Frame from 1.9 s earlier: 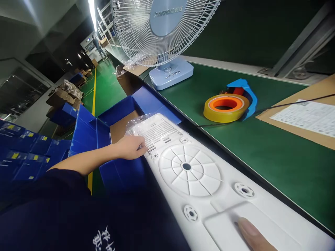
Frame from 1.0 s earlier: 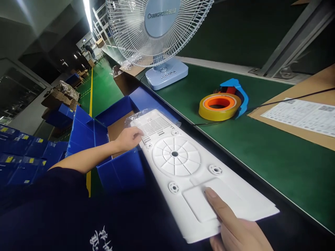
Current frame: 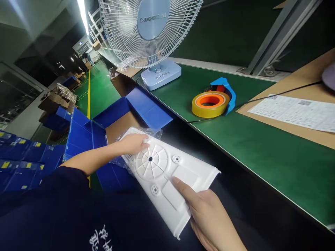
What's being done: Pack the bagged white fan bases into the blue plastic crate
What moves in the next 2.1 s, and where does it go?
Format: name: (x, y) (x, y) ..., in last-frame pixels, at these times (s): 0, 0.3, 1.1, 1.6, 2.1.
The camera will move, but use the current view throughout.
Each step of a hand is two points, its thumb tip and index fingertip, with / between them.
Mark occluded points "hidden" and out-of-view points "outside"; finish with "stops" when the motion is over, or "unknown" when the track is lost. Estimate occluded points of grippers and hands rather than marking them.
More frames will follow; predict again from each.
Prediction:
white fan base in clear bag: (160, 171) (160, 169) (150, 147) (142, 155) (138, 138)
left hand: (148, 145)/(147, 138) (145, 135)/(144, 138) (181, 171)/(180, 175) (143, 145)/(151, 133) (124, 142)/(130, 132)
right hand: (171, 180)/(171, 167) (170, 176)/(169, 165) (160, 165)/(167, 174) (153, 160)/(153, 150) (148, 146)/(145, 139)

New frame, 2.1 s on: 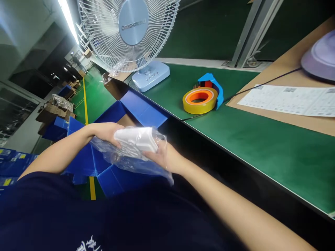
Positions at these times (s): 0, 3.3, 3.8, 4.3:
left hand: (120, 148)/(126, 137) (257, 156)/(265, 162) (259, 155)/(263, 161) (271, 157)/(271, 159)

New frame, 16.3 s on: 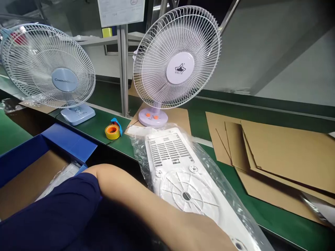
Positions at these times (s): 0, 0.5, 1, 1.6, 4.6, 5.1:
white fan base in clear bag: hidden hidden (136, 185) (10, 170) hidden hidden

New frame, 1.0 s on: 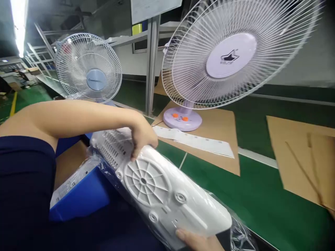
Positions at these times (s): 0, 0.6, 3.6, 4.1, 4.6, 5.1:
white fan base in clear bag: (154, 190) (55, 151) hidden hidden hidden hidden
left hand: (132, 161)/(145, 154) (32, 161)/(45, 151) unknown
right hand: (177, 229)/(167, 193) (128, 163)/(125, 158) (150, 153)/(147, 151) outside unknown

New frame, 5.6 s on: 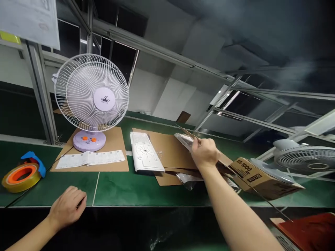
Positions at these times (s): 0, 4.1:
right hand: (196, 139)/(199, 143) (57, 227)/(55, 231)

